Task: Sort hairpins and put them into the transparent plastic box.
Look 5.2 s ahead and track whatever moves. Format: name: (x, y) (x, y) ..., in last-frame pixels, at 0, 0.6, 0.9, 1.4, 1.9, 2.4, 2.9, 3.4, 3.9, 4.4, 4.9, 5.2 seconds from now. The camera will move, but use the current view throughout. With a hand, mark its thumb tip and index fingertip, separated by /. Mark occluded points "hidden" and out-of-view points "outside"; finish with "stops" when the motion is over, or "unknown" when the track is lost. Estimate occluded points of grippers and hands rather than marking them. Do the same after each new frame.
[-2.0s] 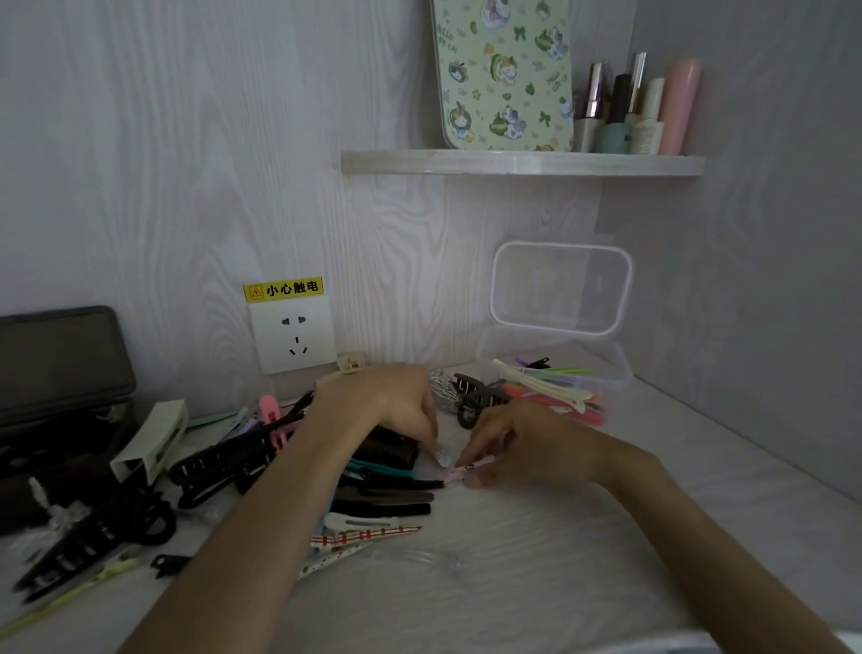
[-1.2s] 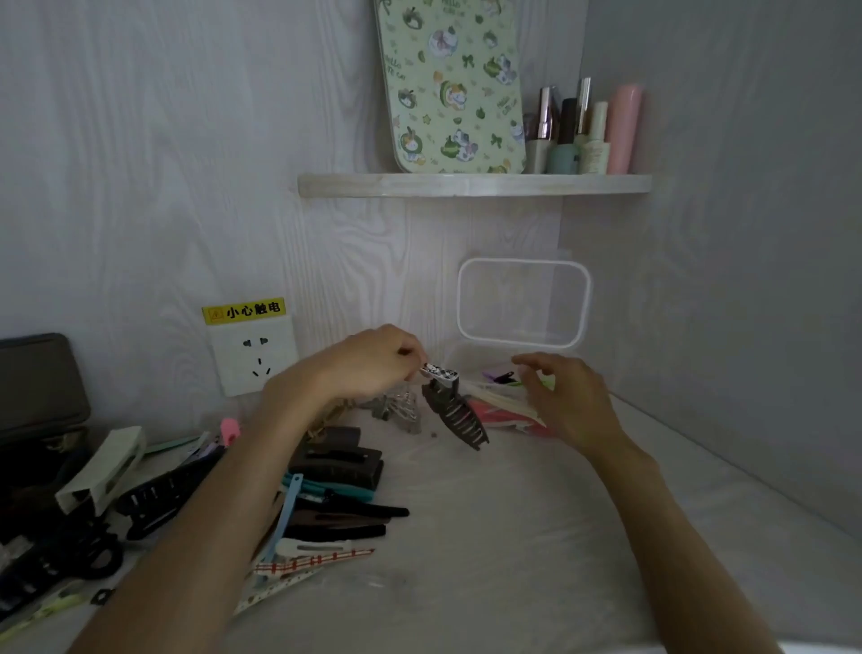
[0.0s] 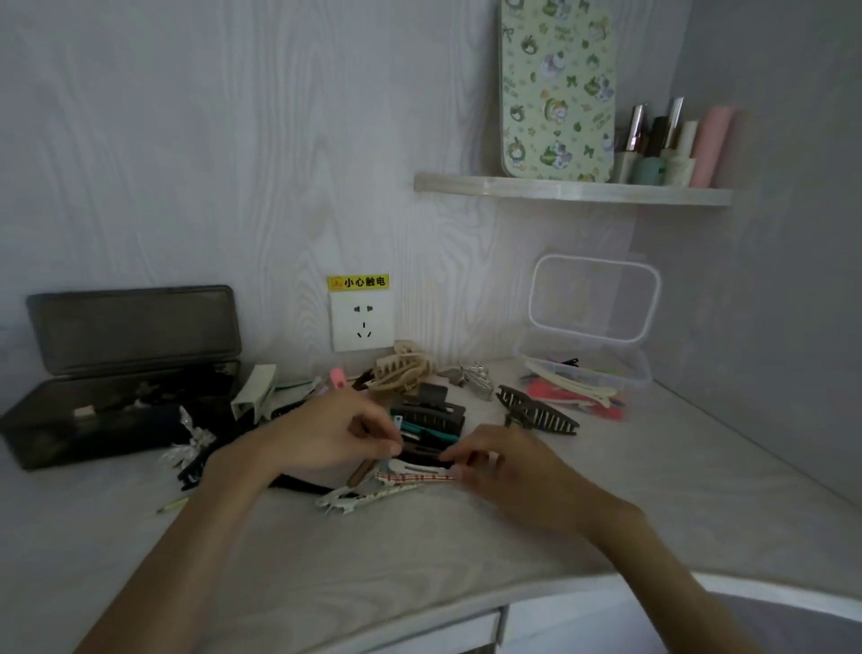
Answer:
bunch of teal, blue and black hairpins: (428, 436) (406, 403) (421, 406) (428, 416) (448, 393) (605, 348) (567, 369) stops
pair of long black hairpins: (456, 444) (456, 444) (456, 444) (456, 444) (456, 444) (456, 444) (456, 444) (471, 435) (466, 405) (580, 364) hidden hidden
bunch of black and white hairpins: hidden hidden hidden hidden hidden (413, 409) (413, 409) (398, 420) (402, 391) (441, 345) (573, 357) hidden
left hand: (402, 445)/(407, 448) (396, 416)/(417, 407) (419, 406)/(414, 385) (414, 423)/(414, 397) (429, 400)/(447, 379) (595, 348)/(604, 334) (458, 390)/(462, 377) (389, 425)/(401, 401) (408, 393)/(407, 383) (442, 362)/(446, 353) (572, 339)/(567, 318) (470, 396)/(469, 383)
right hand: (449, 464)/(435, 455) (440, 422)/(435, 405) (445, 420)/(451, 414) (444, 422)/(439, 400) (461, 402)/(454, 390) (617, 362)/(616, 346) (548, 349)/(557, 354) (451, 436)/(448, 419) (466, 406)/(452, 397) (604, 353)/(592, 350) (621, 357)/(610, 339) (571, 360)/(569, 343)

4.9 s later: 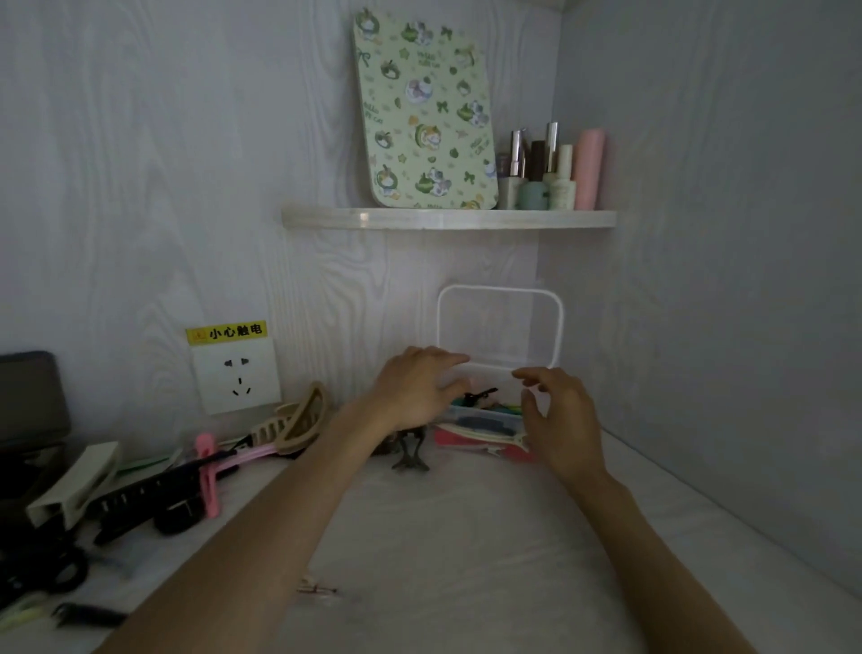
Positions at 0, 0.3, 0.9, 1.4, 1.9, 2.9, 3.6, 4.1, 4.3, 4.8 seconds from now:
red plaid hairpin: (315, 588) (315, 588) (324, 552) (453, 409) hidden hidden hidden hidden hidden hidden
long white spotted hairpin: (200, 627) (200, 627) (202, 569) (267, 506) (423, 362) hidden hidden hidden hidden hidden
long yellow-green hairpin: (20, 616) (20, 616) (20, 616) (20, 616) (20, 616) (20, 616) (71, 619) (192, 492) (312, 411) (447, 330)
black duckbill hairpin: (89, 616) (89, 616) (89, 616) (89, 616) (89, 616) (89, 616) (162, 571) (325, 540) (463, 426) hidden
left hand: (471, 378)/(470, 353) (329, 470)/(335, 450) (236, 576)/(229, 570) (250, 504)/(257, 503) (409, 365)/(408, 364) outside (9, 636)/(17, 616) (149, 516)/(150, 536) (283, 419)/(291, 435) (423, 329)/(436, 327)
right hand: (527, 393)/(515, 374) (467, 404)/(462, 386) (277, 559)/(269, 542) (450, 383)/(441, 374) (518, 383)/(502, 364) (80, 610)/(94, 547) (155, 575)/(145, 545) (303, 551)/(297, 538) (443, 428)/(438, 404) (495, 365)/(489, 366)

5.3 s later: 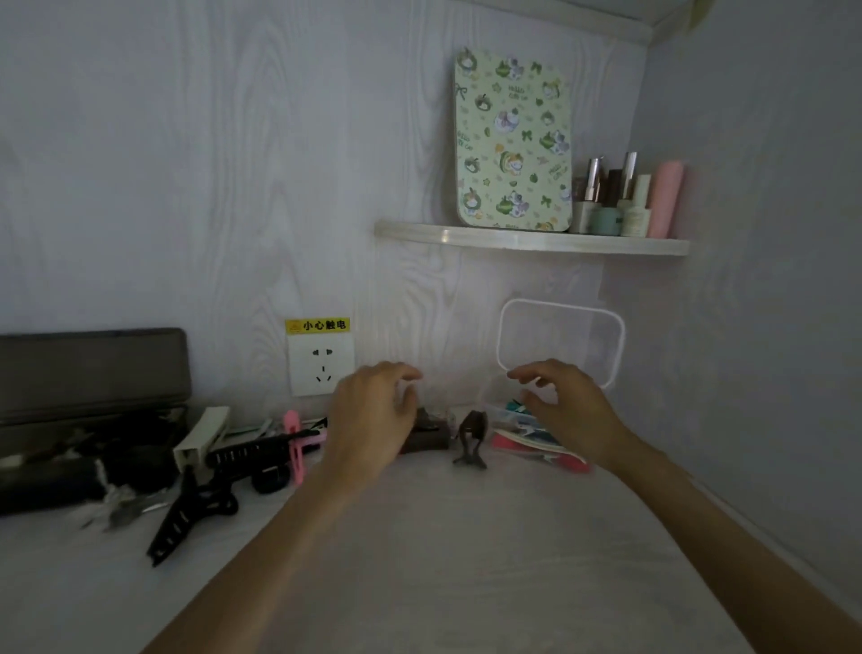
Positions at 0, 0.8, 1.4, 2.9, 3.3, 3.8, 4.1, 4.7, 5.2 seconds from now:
bright pink hairpin: (295, 446) (279, 454) (310, 440) (476, 367) (550, 413) stops
long light pink hairpin: (310, 440) (346, 448) (385, 405) (541, 406) hidden hidden hidden hidden hidden
large black looped claw clip: (191, 512) (191, 512) (191, 512) (191, 512) (191, 512) (191, 512) (163, 546) (338, 548) (338, 548)
large black oval claw clip: (250, 460) (250, 460) (250, 460) (250, 460) (250, 460) (250, 460) (242, 490) (385, 492) (385, 492)
bunch of purple and black hairpins: hidden hidden hidden (264, 441) (264, 441) (264, 441) (264, 441) (272, 449) (280, 455)
thin black and cream hairpins: hidden hidden hidden (309, 428) (309, 428) (309, 428) (309, 428) (298, 438) (319, 445)
left hand: (413, 383)/(423, 372) (307, 449)/(262, 470) (325, 419)/(290, 451) (459, 378)/(465, 356) (500, 392)/(514, 372) (180, 470)/(174, 442) (128, 551)/(153, 527) (241, 470)/(262, 428) (242, 455)/(256, 446)
right hand: (522, 392)/(505, 375) (351, 459)/(356, 447) (387, 378)/(373, 384) (574, 373)/(574, 358) (585, 398)/(573, 380) (319, 426)/(305, 418) (223, 472)/(226, 477) (310, 433)/(289, 422) (298, 448)/(291, 447)

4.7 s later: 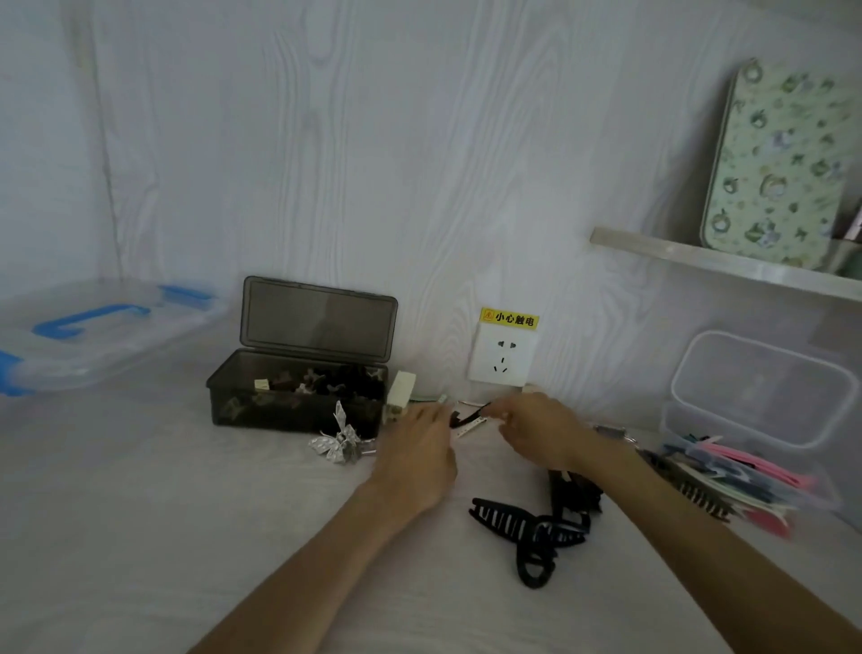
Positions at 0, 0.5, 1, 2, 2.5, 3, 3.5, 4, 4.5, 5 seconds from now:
bunch of purple and black hairpins: (448, 423) (460, 432) (459, 440) (698, 397) (721, 446) hidden hidden hidden hidden hidden
thin black and cream hairpins: (470, 419) (482, 430) (501, 459) (766, 459) hidden hidden hidden hidden hidden hidden
thin mint green hairpin: (424, 399) (424, 399) (424, 399) (424, 399) (424, 399) (424, 399) (424, 399) (454, 409) (491, 421) (449, 406)
slim white hairpin: hidden hidden (482, 415) (482, 415) (482, 415) (482, 415) (486, 403) (497, 415) (508, 428) (545, 419)
cream rectangular claw clip: (399, 394) (399, 394) (399, 394) (399, 394) (399, 394) (410, 373) (492, 453) stops
left hand: (443, 438)/(455, 404) (443, 426)/(449, 419) (442, 434)/(451, 433) (679, 389)/(684, 401) (617, 415)/(626, 399) (416, 414)/(418, 384) (460, 384)/(468, 381) (437, 401)/(445, 397) (490, 423)/(517, 424) (443, 404)/(454, 391)
right hand: (503, 420)/(478, 404) (481, 430)/(468, 426) (515, 461)/(504, 448) (782, 465)/(768, 446) (745, 448)/(717, 429) (509, 435)/(502, 394) (508, 424)/(501, 419) (501, 424)/(490, 405) (521, 416)/(508, 415) (499, 448)/(496, 437)

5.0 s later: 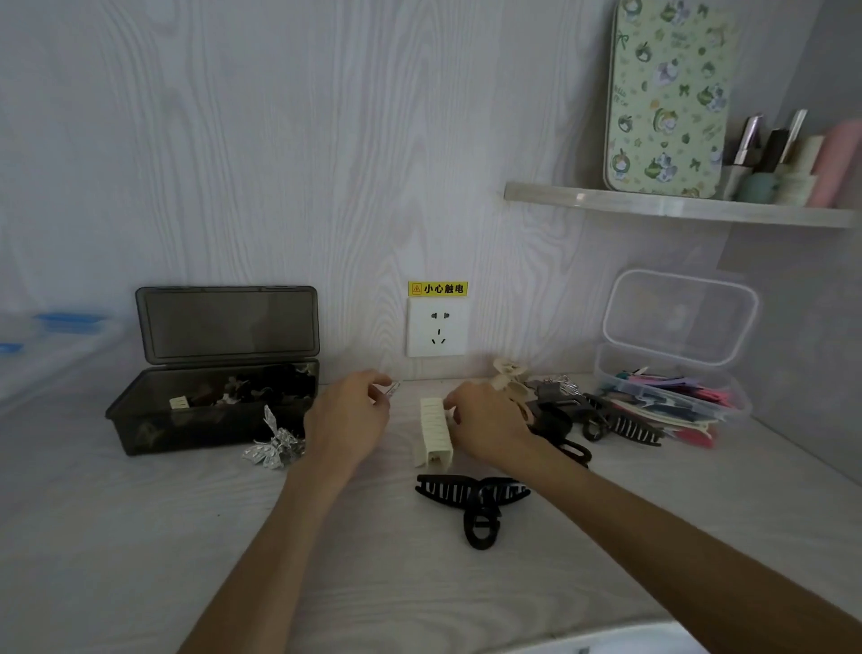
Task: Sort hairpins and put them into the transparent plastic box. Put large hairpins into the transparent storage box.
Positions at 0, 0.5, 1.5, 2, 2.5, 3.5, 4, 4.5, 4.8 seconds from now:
thin mint green hairpin: (388, 390) (405, 340) hidden hidden hidden hidden hidden hidden hidden
slim white hairpin: (486, 384) (526, 365) (686, 345) hidden hidden hidden hidden hidden hidden
clear storage box with blue latches: (49, 364) (49, 364) (49, 364) (49, 364) (49, 364) outside (108, 501) (175, 488) (149, 477)
clear lid with blue handle: (19, 348) (19, 348) (19, 348) (19, 348) (19, 348) outside (112, 472) (182, 465) (159, 457)
left hand: (380, 388)/(391, 373) (419, 339)/(429, 325) (591, 347)/(602, 346) (517, 385)/(537, 374) (185, 320)/(208, 302) outside outside outside outside
right hand: (444, 421)/(442, 410) (560, 380)/(537, 366) (678, 342)/(656, 340) (647, 373)/(622, 368) (366, 345)/(343, 360) (68, 370)/(104, 358) (199, 408)/(245, 420) (291, 383)/(317, 388) (265, 400)/(280, 417)

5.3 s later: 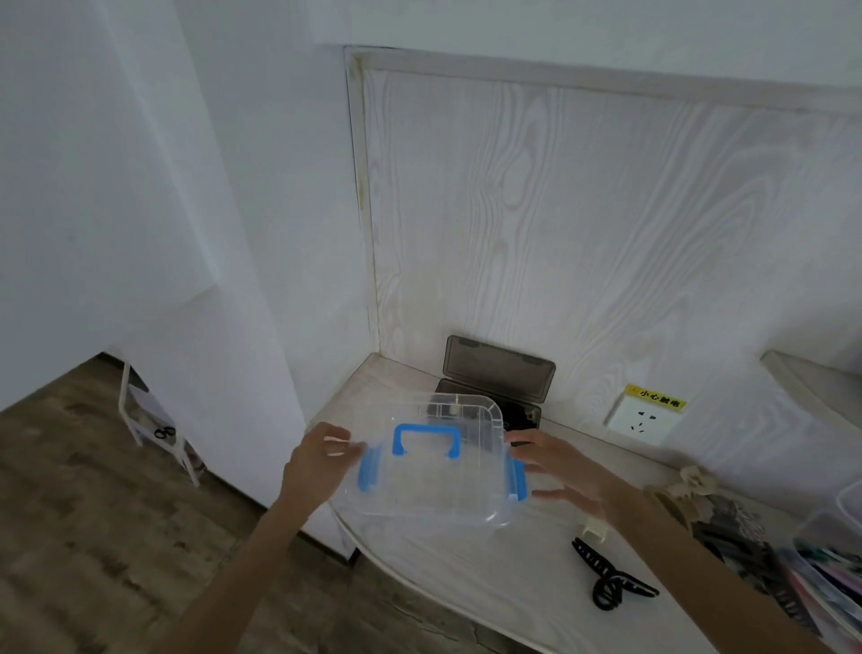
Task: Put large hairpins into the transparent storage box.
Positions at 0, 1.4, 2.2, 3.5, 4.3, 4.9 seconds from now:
cream rectangular claw clip: (594, 527) (594, 527) (594, 527) (410, 435) (411, 476) (418, 480)
silver butterfly hair clip: hidden hidden hidden (352, 463) (392, 490) (404, 494)
clear lid with blue handle: (427, 444) (337, 372) stops
left hand: (368, 445)/(351, 442) (307, 430)/(284, 419) (546, 522)/(546, 504) (349, 463)/(342, 460) (407, 445)/(394, 444) (610, 537)/(628, 508)
right hand: (506, 453)/(502, 437) (407, 374)/(396, 367) (587, 575)/(622, 513) (409, 457)/(407, 406) (424, 496)/(422, 445) (689, 555)/(706, 522)

